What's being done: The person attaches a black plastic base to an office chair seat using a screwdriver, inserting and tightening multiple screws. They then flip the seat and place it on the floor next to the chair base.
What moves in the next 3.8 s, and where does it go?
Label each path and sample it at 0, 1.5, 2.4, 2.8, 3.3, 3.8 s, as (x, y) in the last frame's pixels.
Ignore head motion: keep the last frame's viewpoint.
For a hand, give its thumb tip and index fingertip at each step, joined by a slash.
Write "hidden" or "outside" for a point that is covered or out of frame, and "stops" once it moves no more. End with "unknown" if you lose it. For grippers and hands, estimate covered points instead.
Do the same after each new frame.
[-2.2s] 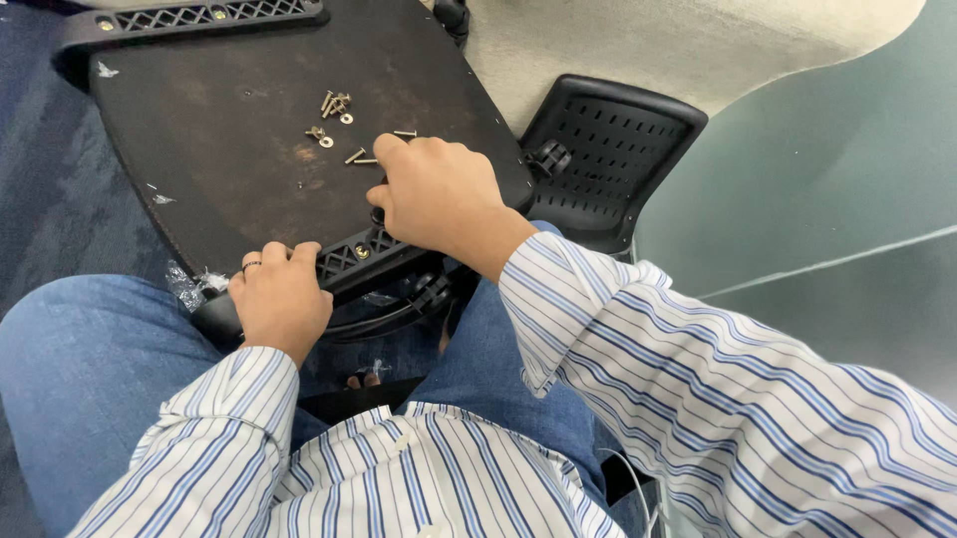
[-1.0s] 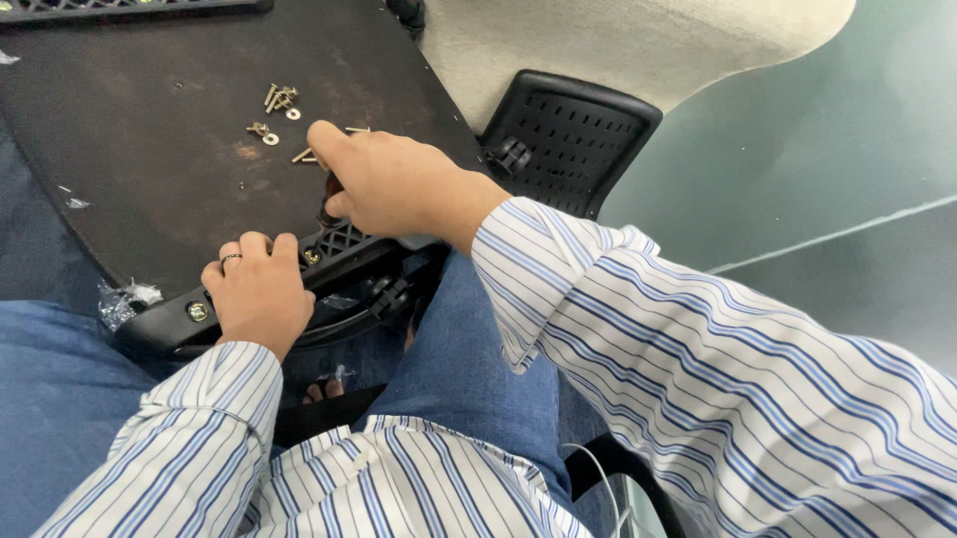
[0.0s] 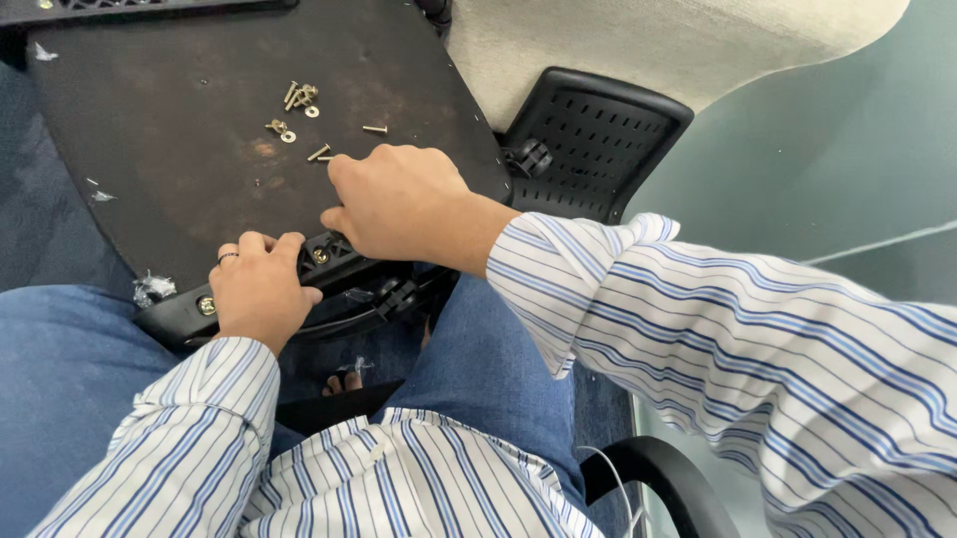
red and black screwdriver: hidden (351, 219) (400, 243) (425, 251) (436, 239) (438, 219)
left hand: (315, 297)/(295, 240) (313, 286)/(299, 242) (312, 287)/(300, 241) (311, 290)/(301, 239) (290, 297)/(283, 242) (294, 299)/(288, 245)
right hand: (333, 223)/(364, 197) (369, 226)/(373, 198) (423, 214)/(442, 245) (464, 237)/(463, 270) (472, 227)/(475, 257) (477, 218)/(470, 243)

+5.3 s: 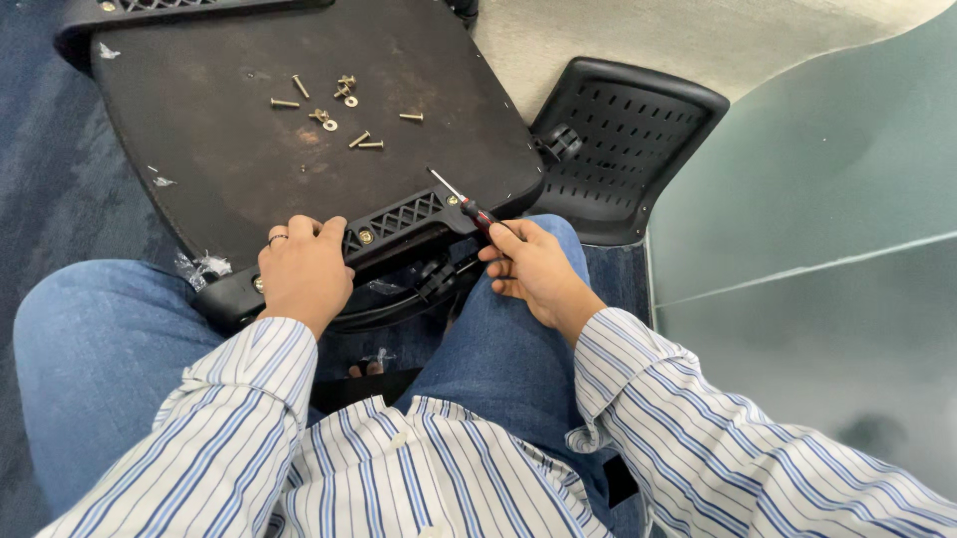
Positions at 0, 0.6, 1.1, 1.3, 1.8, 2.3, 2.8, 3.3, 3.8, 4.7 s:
red and black screwdriver: (471, 209) (472, 212) (471, 188) (466, 191) (451, 197) (416, 206) (417, 182) (458, 138) (488, 187) (405, 207)
black chair seat with armrests: (317, 123) (319, 123) (336, 131) (329, 138) (326, 129) (314, 122) (255, 137) (234, 120) (239, 126) (257, 141)
left hand: (347, 276)/(338, 231) (347, 278)/(338, 226) (283, 307)/(251, 241) (279, 322)/(207, 253) (224, 312)/(166, 238) (217, 298)/(176, 238) (380, 288)/(344, 231) (330, 236)/(291, 204) (339, 253)/(302, 237) (331, 248)/(291, 245)
right hand: (496, 227)/(488, 232) (496, 228)/(487, 233) (481, 218)/(486, 211) (480, 220)/(484, 217) (467, 226)/(475, 223) (432, 240)/(443, 235) (435, 216)/(439, 220) (456, 174)/(461, 187) (478, 211)/(492, 222) (412, 247)/(418, 253)

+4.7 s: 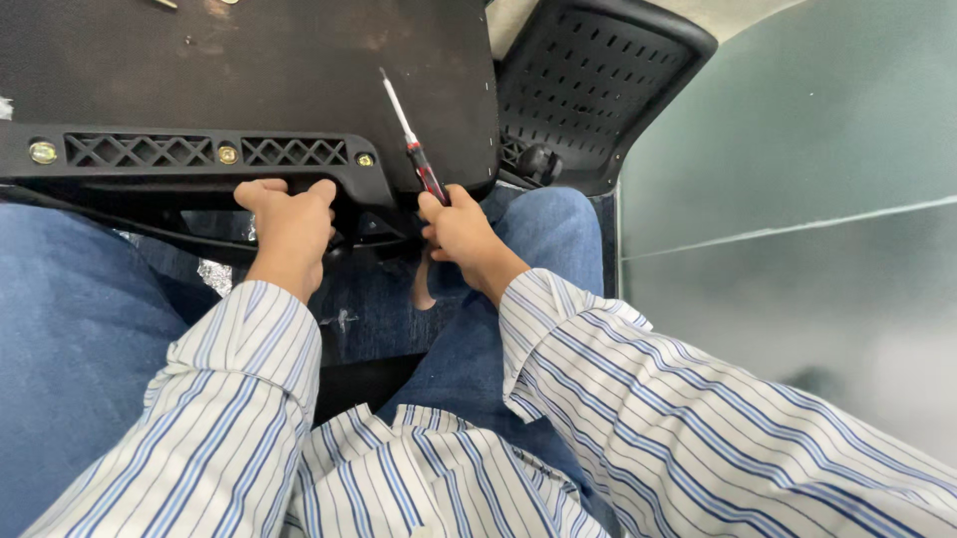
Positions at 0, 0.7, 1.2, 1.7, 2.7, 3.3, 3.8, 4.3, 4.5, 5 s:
red and black screwdriver: (417, 152) (385, 153) (379, 146) (372, 155) (458, 187) (463, 183) (455, 174) (447, 185) (447, 157) (422, 149)
black chair seat with armrests: (251, 52) (259, 48) (269, 48) (281, 37) (309, 22) (310, 15) (308, 23) (308, 24) (306, 21) (296, 22)
left hand: (334, 191)/(286, 183) (373, 251)/(326, 215) (345, 177)/(318, 197) (308, 161)/(302, 175) (337, 177)/(261, 145) (373, 240)/(366, 166) (344, 220)/(373, 170) (352, 214)/(377, 173) (346, 224)/(373, 173) (339, 219)/(361, 172)
right hand: (423, 198)/(426, 205) (402, 201)/(403, 204) (400, 196)/(400, 195) (391, 205)/(393, 207) (472, 208)/(481, 193) (478, 206)/(483, 177) (469, 197)/(472, 166) (468, 215)/(462, 181) (460, 175)/(464, 148) (429, 142)/(449, 122)

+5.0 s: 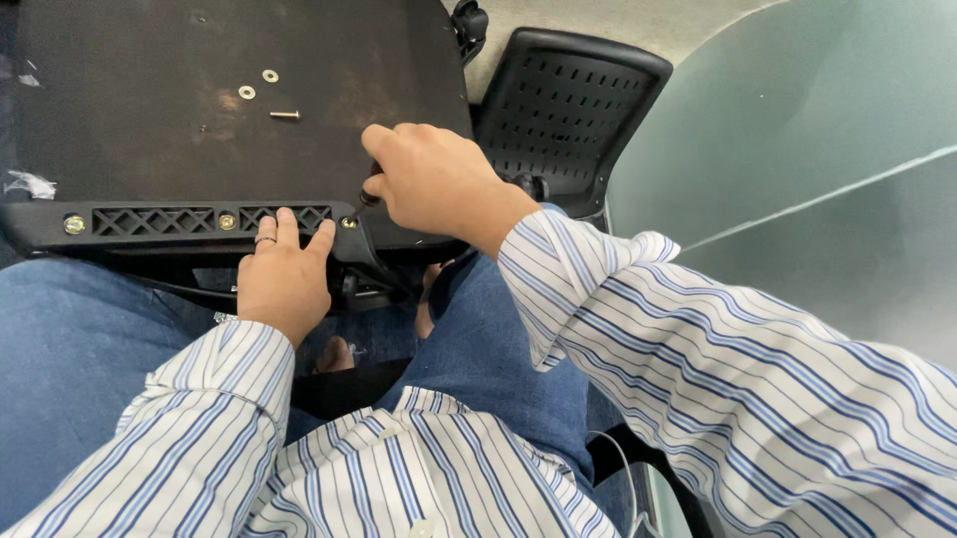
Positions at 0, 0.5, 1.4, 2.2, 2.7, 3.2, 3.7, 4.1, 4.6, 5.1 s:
left hand: (311, 269)/(327, 222) (306, 287)/(320, 222) stops
right hand: (375, 187)/(392, 166) (360, 173)/(378, 148) (366, 192)/(354, 160) (357, 167)/(390, 158) (367, 174)/(392, 158) (377, 196)/(412, 184) (376, 201)/(387, 167) (359, 166)/(397, 173) (360, 192)/(384, 163) (377, 185)/(385, 153)

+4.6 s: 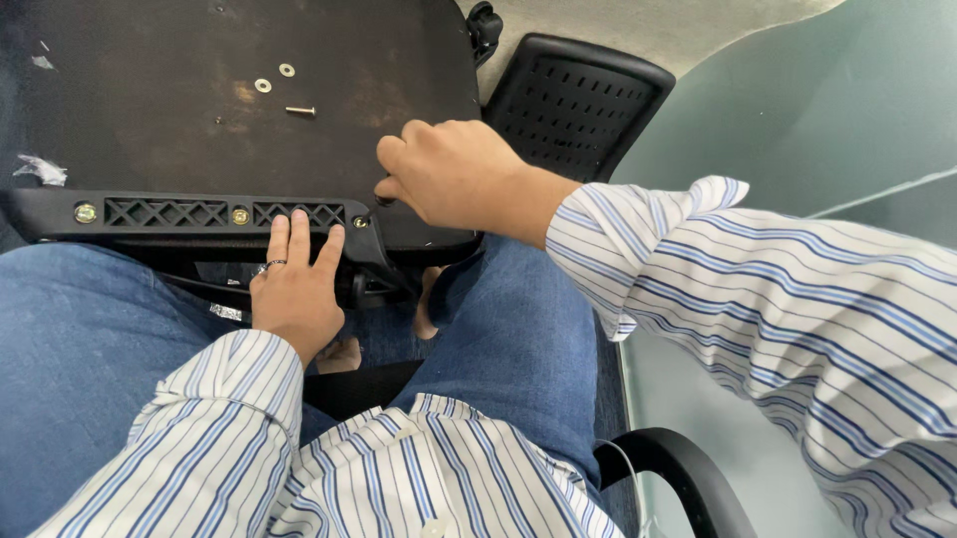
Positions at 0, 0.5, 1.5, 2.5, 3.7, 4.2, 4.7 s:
left hand: (320, 295)/(337, 229) (320, 294)/(336, 228) (321, 295)/(335, 227) (321, 295)/(333, 228) (336, 291)/(331, 230) (345, 291)/(334, 228) (345, 295)/(333, 229)
right hand: (383, 194)/(408, 167) (401, 188)/(410, 157) (400, 195)/(399, 165) (396, 212)/(409, 183) (380, 224)/(409, 204) (377, 202)/(409, 211) (409, 206)/(397, 176)

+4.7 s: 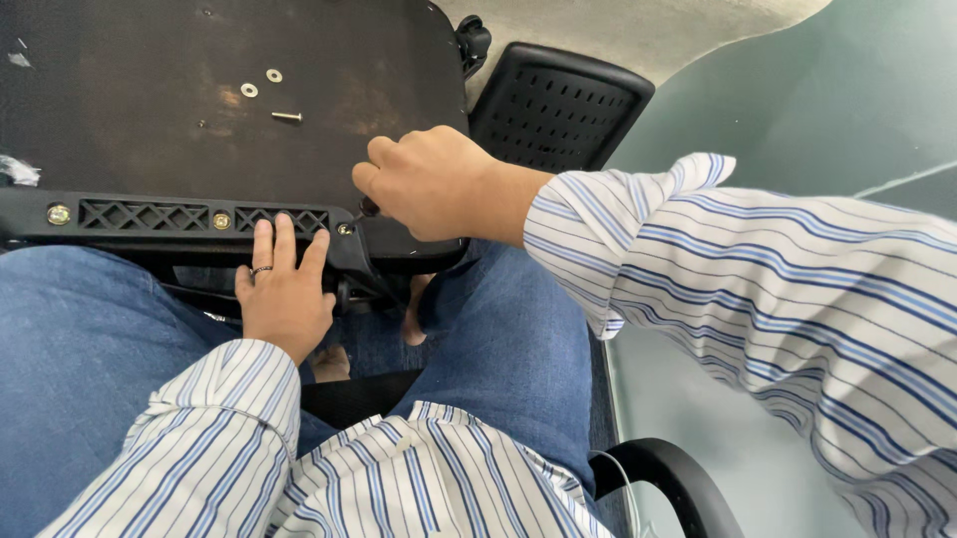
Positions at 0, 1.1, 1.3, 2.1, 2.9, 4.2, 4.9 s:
red and black screwdriver: (369, 206) (370, 218) (369, 221) (416, 207) (350, 208) hidden (414, 185)
black chair seat with armrests: (239, 99) (238, 101) (240, 99) (261, 95) (295, 110) (284, 115) (273, 118)
left hand: (332, 302)/(320, 235) (328, 299)/(316, 236) (329, 297)/(317, 237) (354, 296)/(336, 234) (256, 239)/(249, 272) (265, 254)/(269, 263) (229, 251)/(222, 271)
right hand: (396, 212)/(384, 183) (404, 229)/(380, 191) (394, 235)/(390, 209) (433, 219)/(435, 198) (366, 222)/(369, 200) (305, 211)/(331, 203) (426, 184)/(437, 173)

